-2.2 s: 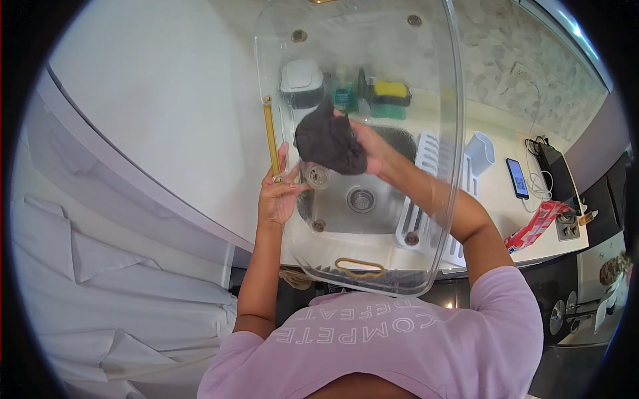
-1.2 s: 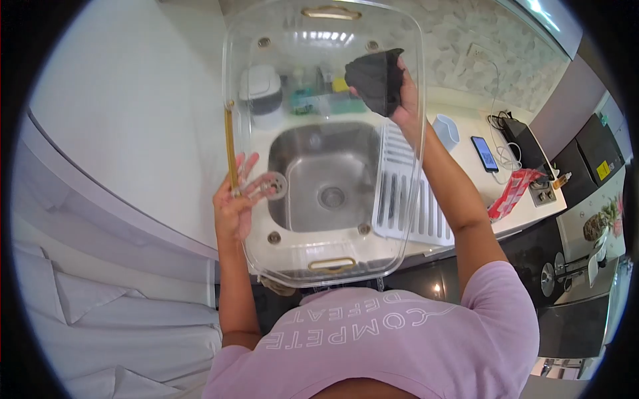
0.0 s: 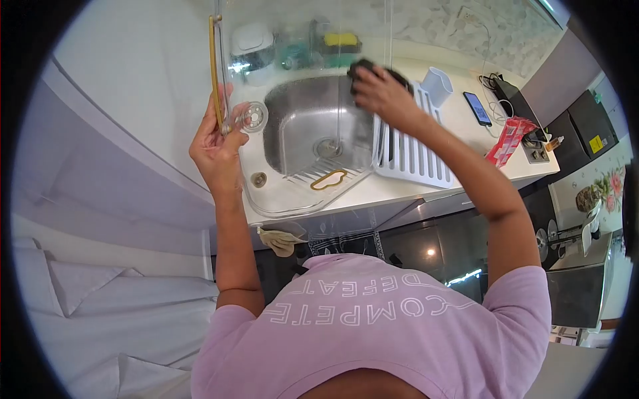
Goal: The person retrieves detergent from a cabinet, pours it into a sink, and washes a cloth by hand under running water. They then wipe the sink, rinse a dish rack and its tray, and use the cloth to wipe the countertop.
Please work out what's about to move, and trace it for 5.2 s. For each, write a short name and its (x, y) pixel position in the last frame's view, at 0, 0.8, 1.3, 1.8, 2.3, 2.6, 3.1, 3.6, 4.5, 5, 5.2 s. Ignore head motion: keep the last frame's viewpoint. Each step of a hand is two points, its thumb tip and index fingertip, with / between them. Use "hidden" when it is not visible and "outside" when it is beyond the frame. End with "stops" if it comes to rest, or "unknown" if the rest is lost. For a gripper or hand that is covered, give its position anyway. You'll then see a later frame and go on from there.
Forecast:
clear plastic dish bin with gold handles: (300, 90) (296, 65) (289, 68) (306, 88) (297, 106) (290, 107) (291, 109) (284, 112) (268, 117) (264, 82) (280, 78)
dark cloth: (374, 76) (386, 62) (377, 99) (370, 119) (364, 112) (356, 120) (350, 120) (349, 120) (354, 142) (324, 192) (338, 182)
left hand: (241, 134)/(219, 87) (241, 139)/(218, 95) (234, 136)/(210, 93) (251, 165)/(227, 122) (258, 185)/(231, 150) (257, 188)/(228, 153) (257, 188)/(230, 155) (252, 189)/(226, 153) (236, 179)/(200, 137) (224, 166)/(174, 112) (239, 160)/(196, 106)
right hand: (369, 104)/(362, 98) (395, 52)/(379, 54) (383, 85)/(368, 81) (374, 95)/(362, 99) (351, 110)/(364, 104) (346, 127)/(357, 109) (342, 117)/(350, 108) (347, 121)/(344, 105) (343, 147)/(346, 135) (324, 210)/(323, 185) (415, 151)/(418, 144)

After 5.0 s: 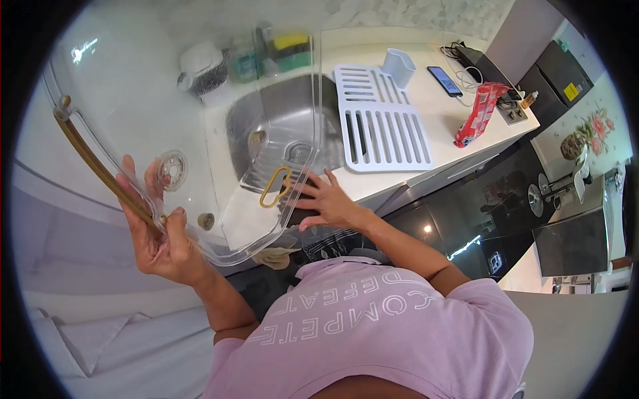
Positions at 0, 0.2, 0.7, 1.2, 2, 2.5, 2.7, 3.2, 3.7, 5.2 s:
clear plastic dish bin with gold handles: (200, 115) (212, 107) (254, 71) (284, 73) (351, 81) (388, 86) (392, 91) (392, 94) (396, 87) (387, 67)
white slotted dish rack with utensil cup: (379, 116) (379, 116) (375, 117) (397, 105) (414, 87) (387, 88) (388, 92) (385, 94) (388, 93) (379, 71)
white drain tray with spout: hidden hidden hidden (398, 55) hidden hidden hidden hidden hidden (330, 82)
left hand: (181, 214)/(119, 173) (196, 203)/(139, 160) (257, 158)/(201, 109) (300, 145)/(251, 98) (334, 123)/(300, 90) (354, 105)/(337, 88) (356, 102)/(340, 88) (353, 92)/(346, 84) (356, 85)/(352, 79) (336, 91)/(331, 92)
right hand: (304, 223)/(297, 197) (387, 140)/(388, 132) (417, 130)/(419, 130) (445, 119)/(444, 115) (479, 94)/(474, 89) (451, 88)/(446, 83) (447, 91)/(445, 85) (443, 94)/(444, 86) (458, 88)/(459, 84) (425, 99)/(418, 103)

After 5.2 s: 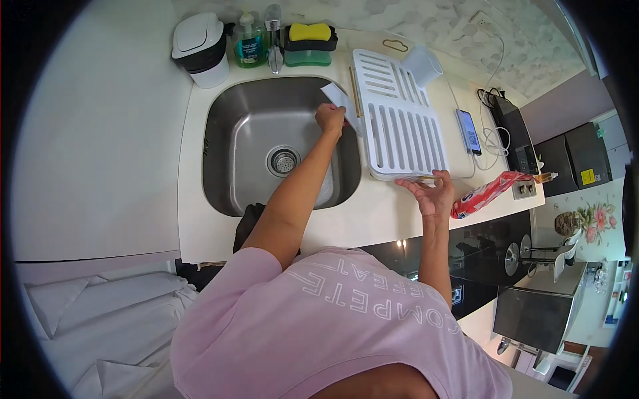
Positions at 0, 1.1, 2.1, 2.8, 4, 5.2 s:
dark cloth: (250, 225) (250, 225) (250, 225) (250, 225) (204, 225) (196, 161)
left hand: (343, 108)/(338, 109) (344, 108)/(335, 108) (346, 118)/(346, 116) (338, 136)/(316, 117) (202, 229)/(185, 229) (168, 287)/(160, 275)
right hand: (438, 171)/(428, 164) (425, 165)/(415, 166) (431, 165)/(428, 175) (432, 175)/(426, 178) (383, 218)/(376, 206) (189, 184)/(176, 170)

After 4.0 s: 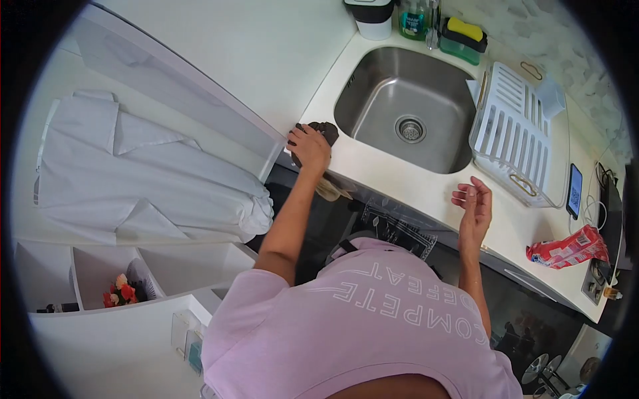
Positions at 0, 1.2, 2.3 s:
dark cloth: (318, 137) (330, 85) (388, 156)
left hand: (317, 133)/(302, 126) (263, 147)/(264, 134) (385, 149)/(393, 132)
right hand: (471, 190)/(470, 179) (325, 97)/(319, 81) (399, 139)/(412, 124)

